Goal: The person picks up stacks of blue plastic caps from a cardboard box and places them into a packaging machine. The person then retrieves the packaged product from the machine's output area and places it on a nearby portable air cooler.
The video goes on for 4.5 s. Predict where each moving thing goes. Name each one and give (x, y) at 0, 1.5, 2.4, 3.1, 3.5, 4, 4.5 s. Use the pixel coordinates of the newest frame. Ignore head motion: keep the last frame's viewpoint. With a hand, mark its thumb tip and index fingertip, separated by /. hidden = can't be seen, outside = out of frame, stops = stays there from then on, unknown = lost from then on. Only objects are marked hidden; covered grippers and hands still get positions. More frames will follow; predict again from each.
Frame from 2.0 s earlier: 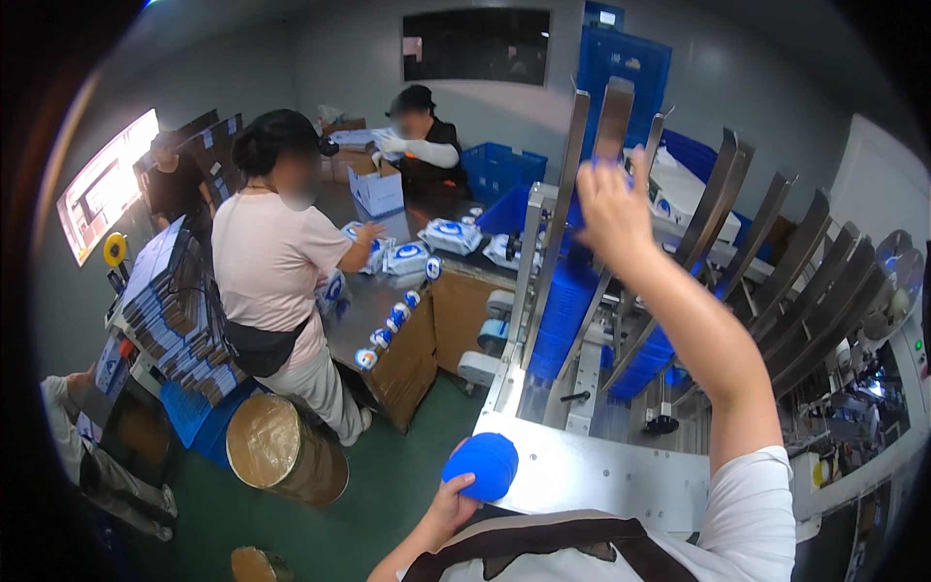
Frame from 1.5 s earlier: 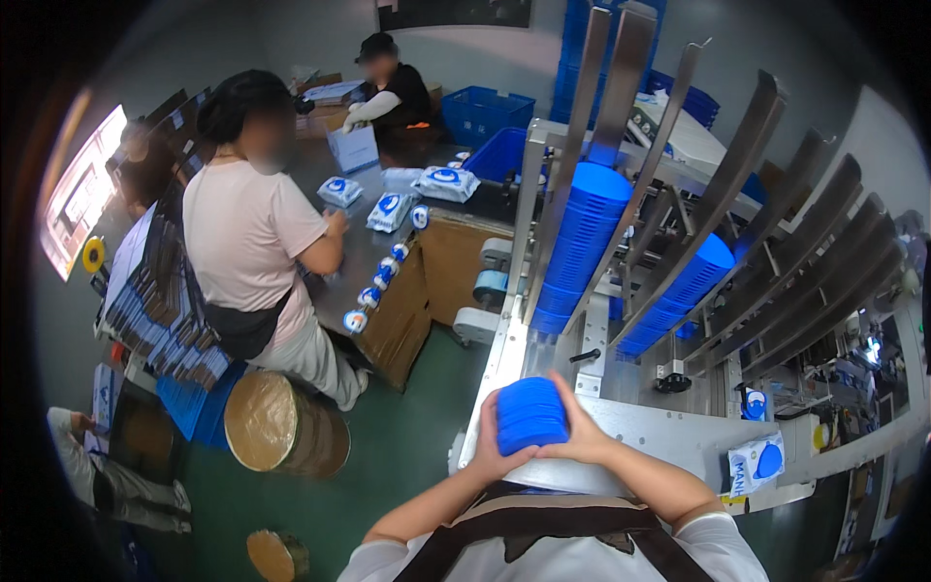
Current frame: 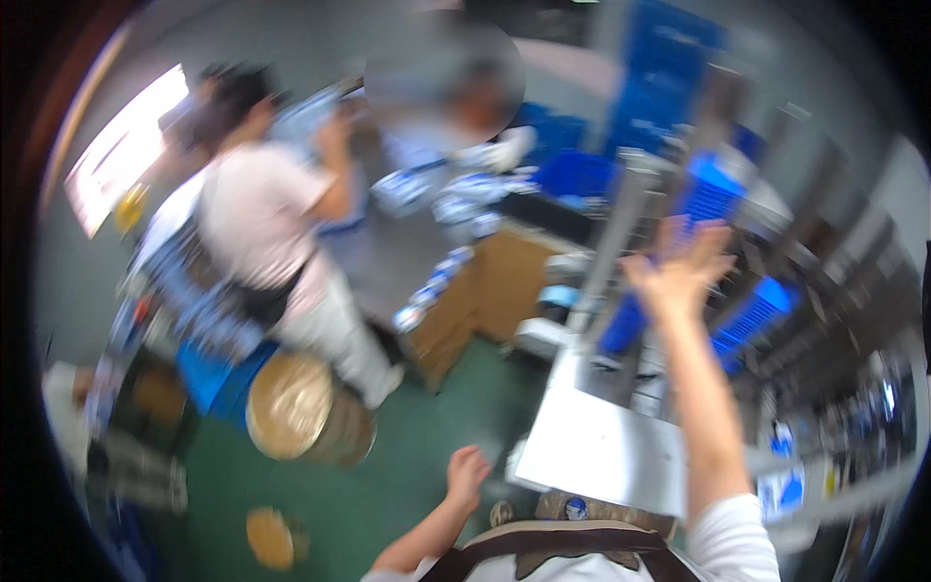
stack of blue caps: hidden hidden hidden hidden hidden outside (687, 505)

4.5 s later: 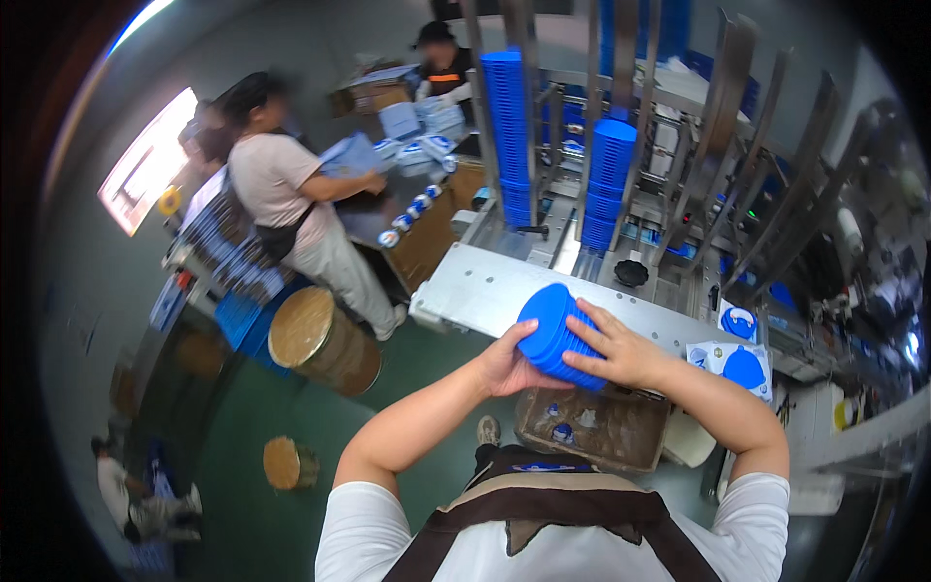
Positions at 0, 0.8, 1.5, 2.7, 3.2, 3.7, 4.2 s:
stack of blue caps: (561, 338) (548, 320) (604, 74) (599, 95) hidden hidden hidden
short stack of blue caps: hidden hidden (499, 288) (608, 57) (629, 93) (630, 93) hidden
left hand: (535, 322)/(565, 317) (535, 320)/(533, 289) (494, 300)/(491, 276) (524, 283)/(504, 221) (492, 327)/(492, 286) (555, 319)/(567, 281) outside
right hand: (593, 368)/(562, 362) (565, 333)/(546, 310) (614, 107)/(607, 42) (627, 76)/(609, 51) (600, 117)/(623, 76) (599, 288)/(604, 243) outside/(755, 581)

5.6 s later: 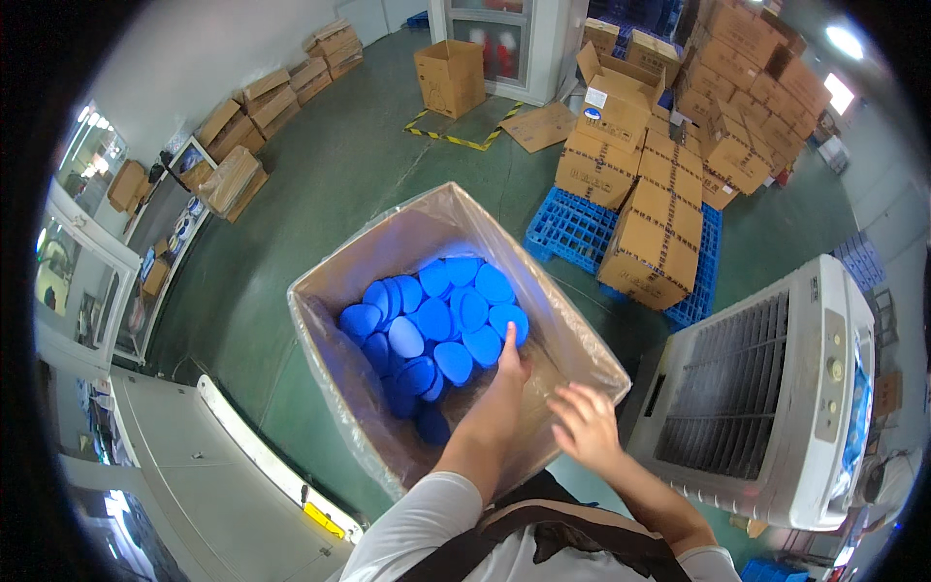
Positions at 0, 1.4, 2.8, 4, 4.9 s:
stack of blue caps: (508, 324) (532, 319) outside hidden hidden
left hand: (512, 323)/(514, 332) (526, 322)/(536, 311) unknown
right hand: (554, 426)/(556, 401) (582, 365)/(595, 310) unknown

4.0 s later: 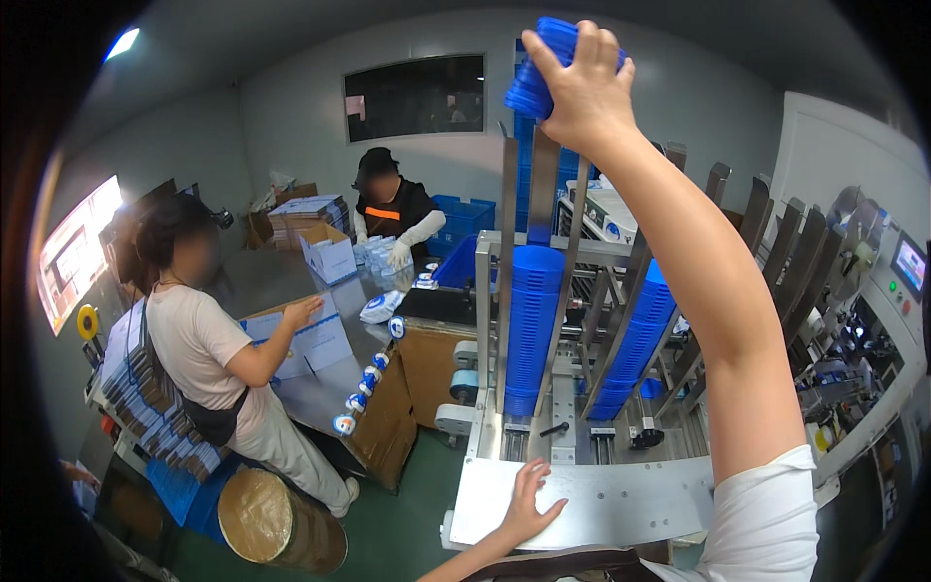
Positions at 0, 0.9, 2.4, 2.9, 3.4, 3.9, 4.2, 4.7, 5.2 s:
stack of blue caps: (560, 70) (539, 220) hidden hidden hidden hidden hidden hidden hidden
stack of blue caps: hidden hidden hidden hidden hidden hidden hidden outside (634, 539)
left hand: (565, 499)/(548, 464) (556, 466)/(546, 435) unknown
right hand: (554, 112)/(527, 39) (499, 380)/(510, 329) unknown

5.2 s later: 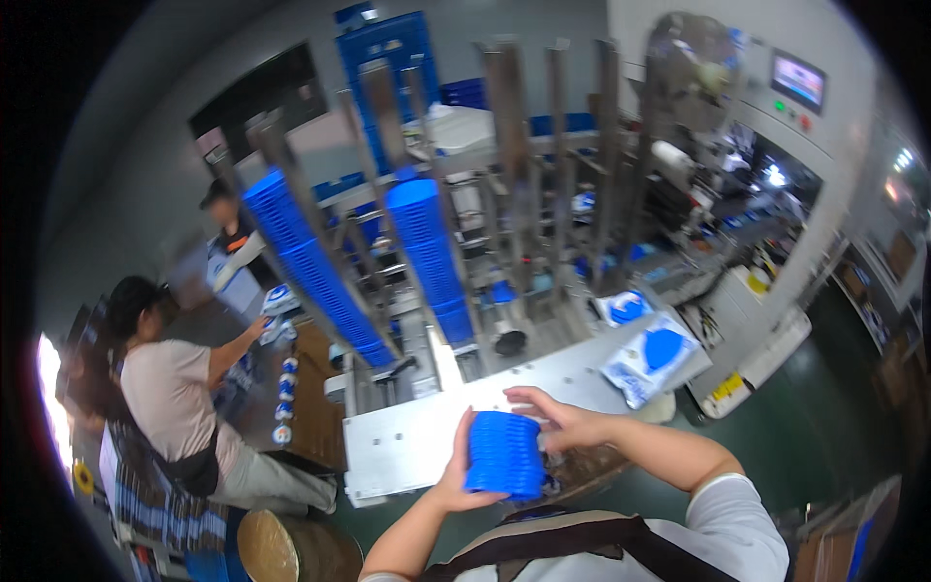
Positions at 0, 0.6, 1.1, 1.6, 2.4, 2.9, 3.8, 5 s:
stack of blue caps: (505, 455) (480, 416) (379, 26) (406, 151) hidden hidden hidden hidden
left hand: (513, 497)/(471, 410) (497, 453)/(440, 397) (460, 449)/(416, 423) (458, 441)/(431, 418) outside unknown
right hand: (538, 455)/(503, 407) (512, 437)/(455, 399) (404, 55)/(342, 15) (417, 178)/(389, 101) (352, 424)/(327, 394) unknown

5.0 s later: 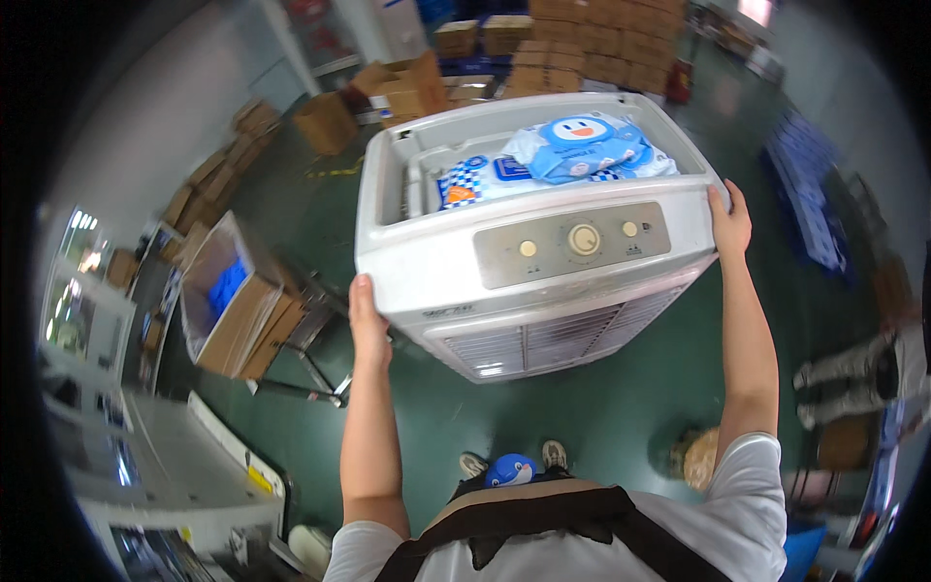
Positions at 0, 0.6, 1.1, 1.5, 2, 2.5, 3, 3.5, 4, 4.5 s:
white portable air cooler: (538, 247) (539, 233) (534, 232) (468, 182) stops
plastic-lined cardboard box of blue caps: (237, 298) (237, 298) (237, 298) (237, 298) (257, 311) (292, 361) (337, 414) (377, 528) outside outside
metal cart: (308, 349) (308, 349) (308, 349) (308, 349) (313, 413) hidden hidden hidden (419, 552) outside
left hand: (361, 278)/(371, 271) (382, 308)/(380, 293) (403, 279)/(382, 273) (385, 446)/(370, 433) (234, 404)/(226, 398) (214, 304)/(213, 299) (236, 354)/(247, 340) (331, 369)/(351, 352) (545, 487)/(571, 457) (557, 508)/(582, 473)
right hand: (710, 187)/(726, 182) (706, 171)/(711, 161) (702, 206)/(718, 193) (373, 393)/(373, 399) (356, 360)/(337, 358) unknown

